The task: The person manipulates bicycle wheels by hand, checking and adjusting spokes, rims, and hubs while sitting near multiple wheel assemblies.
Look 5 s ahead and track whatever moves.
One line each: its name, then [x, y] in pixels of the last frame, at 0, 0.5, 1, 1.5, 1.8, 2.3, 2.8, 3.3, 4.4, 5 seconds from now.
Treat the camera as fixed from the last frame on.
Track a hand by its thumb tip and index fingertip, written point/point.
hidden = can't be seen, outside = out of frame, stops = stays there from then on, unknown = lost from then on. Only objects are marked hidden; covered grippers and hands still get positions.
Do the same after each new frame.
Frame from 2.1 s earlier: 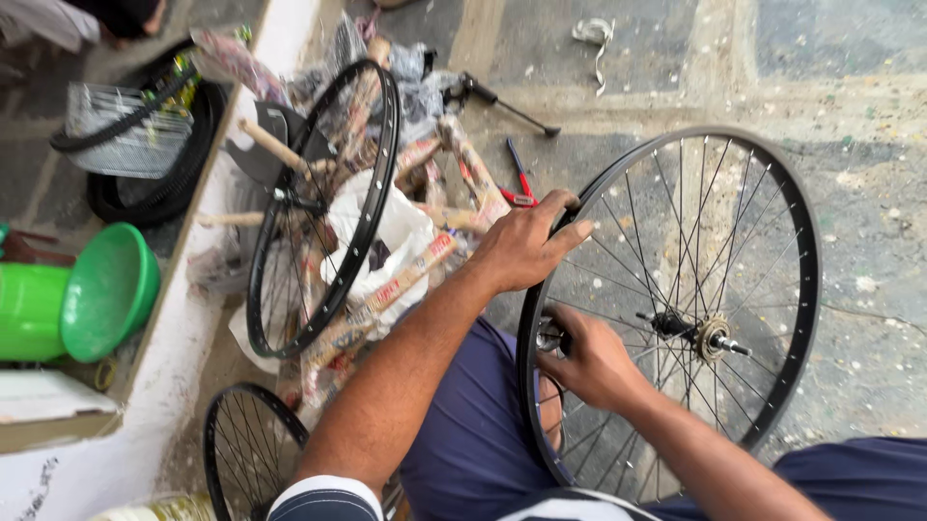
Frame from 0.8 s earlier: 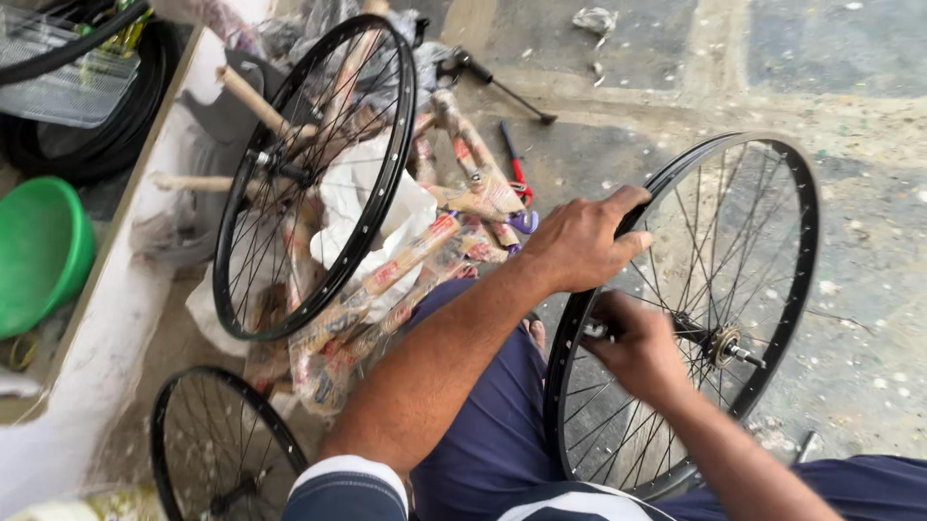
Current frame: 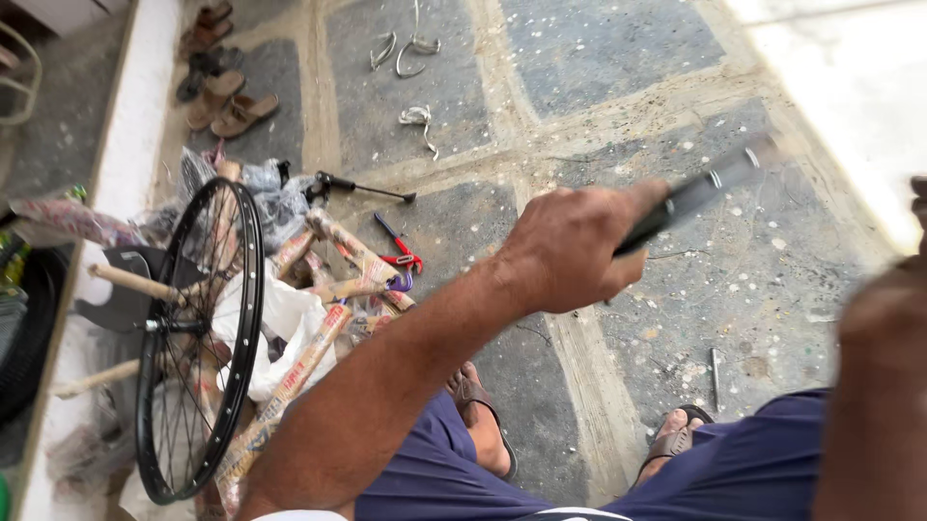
black spoked bicycle wheel with sprocket hub: [678, 205] [581, 249] [548, 299] [519, 261] [520, 241] [524, 263] [530, 304] [527, 297] [519, 299] [517, 298]
small round silver spoke wrench: [625, 273] [773, 221] [521, 300] [506, 284] [563, 260] [509, 276] [461, 352] [446, 327] [422, 346] [424, 348]
left hand: [623, 249]/[650, 193] [497, 273]/[471, 228] [473, 325]/[455, 281] [466, 295]/[459, 256] [508, 219]/[508, 230] [507, 182]/[504, 159] [424, 255]/[437, 276] [418, 254]/[427, 279] [413, 245]/[405, 262] [413, 246]/[407, 264]
right hand: outside/[915, 199] [774, 238]/[778, 225] [525, 314]/[524, 298] [515, 292]/[509, 287] [577, 261]/[564, 260] [520, 281]/[512, 279] [465, 370]/[467, 349] [448, 346]/[450, 327] [426, 359]/[423, 330] [421, 360]/[425, 343]

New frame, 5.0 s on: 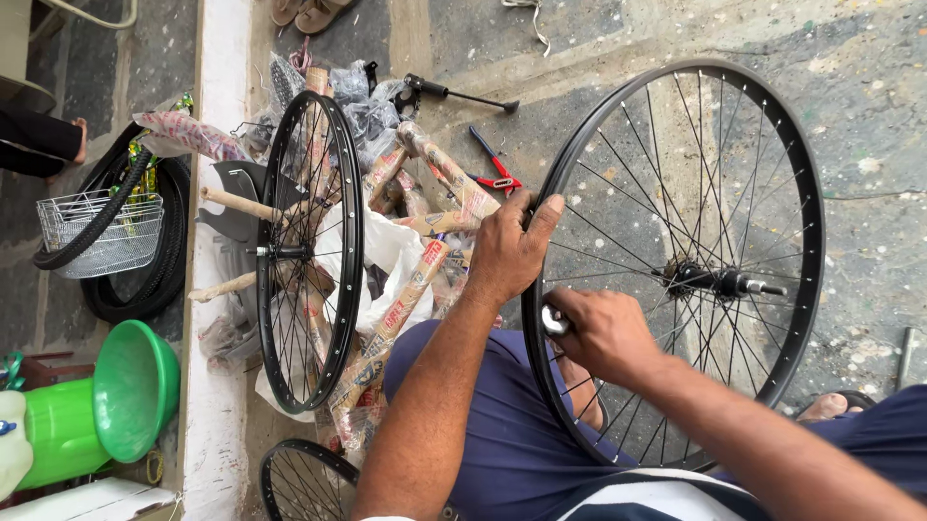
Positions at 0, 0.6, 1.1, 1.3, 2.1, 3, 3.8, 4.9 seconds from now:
small round silver spoke wrench: [555, 318] [556, 316] [557, 318] [561, 315] [564, 317] [633, 395] [568, 363] [576, 363]
left hand: [559, 202]/[542, 218] [561, 198]/[545, 212] [566, 196]/[547, 213] [567, 195]/[548, 210] [569, 194]/[553, 204] [565, 254]/[547, 202] [554, 265]/[534, 218] [567, 251]/[532, 196]
right hand: [551, 333]/[555, 311] [556, 352]/[539, 301] [568, 333]/[573, 327] [551, 318]/[555, 289] [556, 323]/[563, 295] [612, 416]/[601, 394] [578, 376]/[569, 344] [582, 376]/[580, 342]

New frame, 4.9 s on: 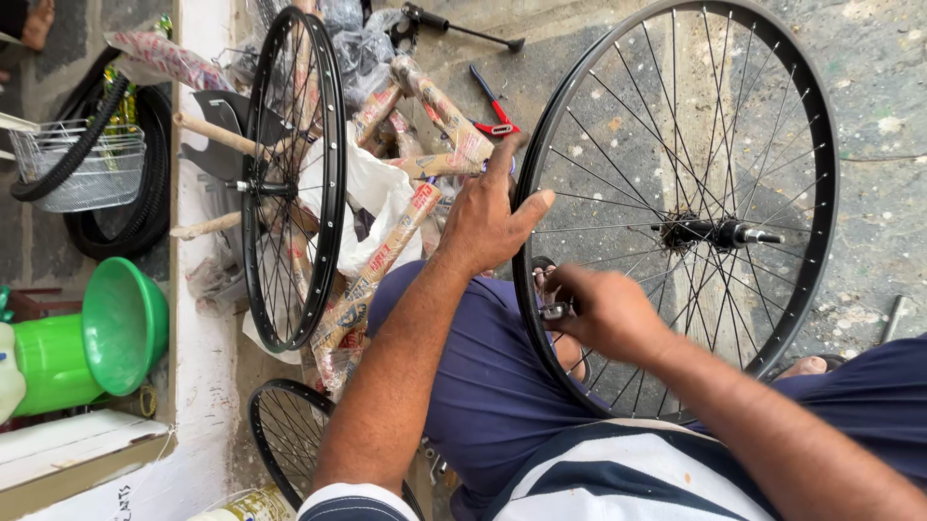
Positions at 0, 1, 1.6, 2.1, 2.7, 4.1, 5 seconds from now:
small round silver spoke wrench: [555, 310] [543, 288] [550, 291] [553, 292] [553, 293] [560, 300] [567, 296]
left hand: [551, 192]/[520, 131] [548, 201]/[527, 149] [549, 199]/[527, 144] [549, 198]/[529, 144] [552, 202]/[533, 151] [588, 106]/[583, 57] [548, 199]/[529, 147]
right hand: [559, 323]/[560, 290] [553, 294]/[550, 277] [554, 314]/[564, 282] [556, 307]/[552, 266] [556, 318]/[565, 307] [563, 317]/[561, 301] [555, 313]/[564, 282]

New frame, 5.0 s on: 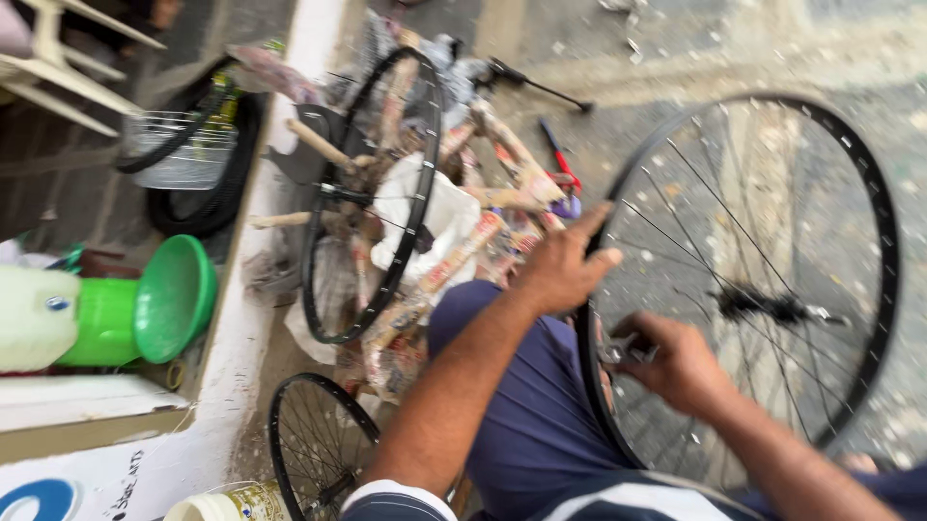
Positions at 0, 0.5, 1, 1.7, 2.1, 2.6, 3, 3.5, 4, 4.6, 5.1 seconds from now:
small round silver spoke wrench: [618, 352] [610, 344] [610, 353] [612, 353] [610, 351] [628, 324] [607, 326] [602, 331] [604, 325] [610, 331] [621, 333]
left hand: [617, 254]/[604, 204] [616, 245]/[606, 196] [619, 257]/[607, 206] [619, 258]/[607, 206] [649, 199]/[628, 156] [621, 247]/[606, 200] [617, 244]/[603, 197] [615, 243]/[601, 194] [614, 246]/[602, 199] [615, 246]/[603, 198] [648, 205]/[633, 160]
right hand: [604, 366]/[616, 338] [604, 359]/[600, 323] [600, 372]/[607, 356] [598, 369]/[606, 352] [614, 365]/[607, 343] [632, 346]/[630, 326] [598, 338]/[603, 319] [604, 346]/[604, 308] [592, 346]/[598, 319] [600, 346]/[604, 311] [616, 359]/[612, 313]

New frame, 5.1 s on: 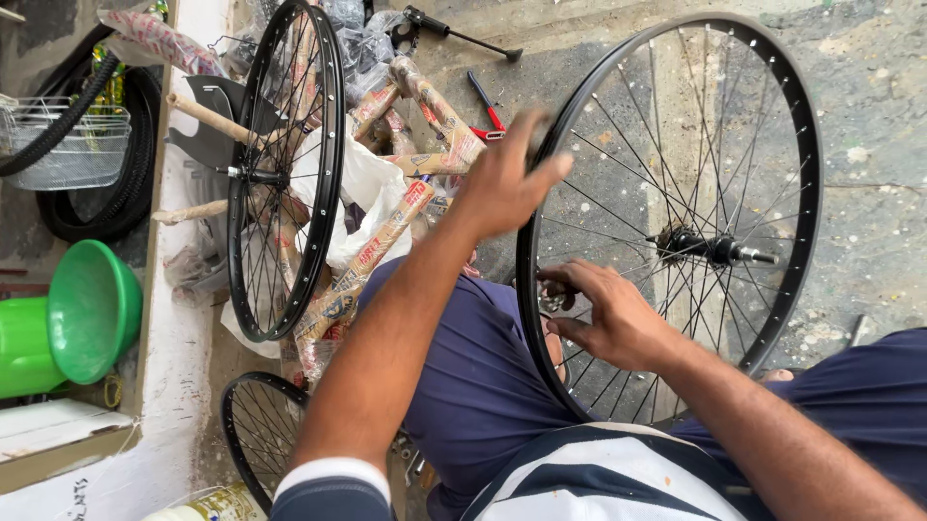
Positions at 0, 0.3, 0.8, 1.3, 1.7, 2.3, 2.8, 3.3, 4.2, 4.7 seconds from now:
black spoked bicycle wheel with sprocket hub: [682, 245] [693, 248] [680, 243] [666, 238] [660, 232] [663, 237] stops
small round silver spoke wrench: [553, 297] [554, 294] [585, 276] [531, 298] [532, 299] [537, 304] [535, 304] [539, 304] [539, 278] [541, 284]
left hand: [567, 160]/[550, 111] [601, 110]/[592, 72] [551, 179]/[534, 131] [531, 205]/[515, 158] [529, 206]/[514, 159] [535, 204]/[518, 154] [535, 208]/[519, 160] [538, 206]/[521, 156] [548, 191]/[530, 144] [542, 194]/[526, 148]
right hand: [551, 324]/[543, 277] [558, 292]/[560, 285] [588, 300]/[592, 274] [536, 304]/[536, 299] [527, 321]/[523, 293] [542, 307]/[550, 287] [527, 326]/[524, 297] [532, 319]/[543, 296] [548, 291]/[545, 274] [537, 300]/[534, 266]

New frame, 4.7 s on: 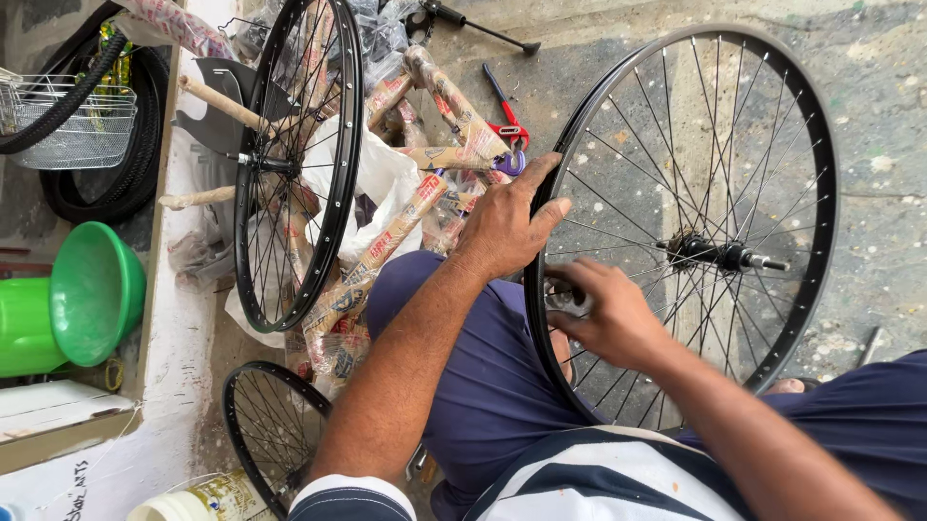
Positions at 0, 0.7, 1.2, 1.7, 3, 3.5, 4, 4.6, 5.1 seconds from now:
small round silver spoke wrench: [561, 294] [560, 295] [562, 300] [559, 293] [564, 295] [594, 295] [562, 308] stops
left hand: [567, 204]/[551, 154] [570, 208]/[556, 158] [572, 209]/[557, 156] [572, 206]/[560, 153] [625, 114]/[602, 71] [575, 213]/[558, 154] [565, 217]/[544, 160] stops
right hand: [556, 311]/[555, 275] [548, 311]/[554, 275] [557, 312]/[555, 286] [558, 309]/[565, 286] [562, 303]/[564, 275] [601, 326]/[598, 302] [559, 323]/[561, 309] [560, 332]/[555, 297] [570, 324]/[573, 309]

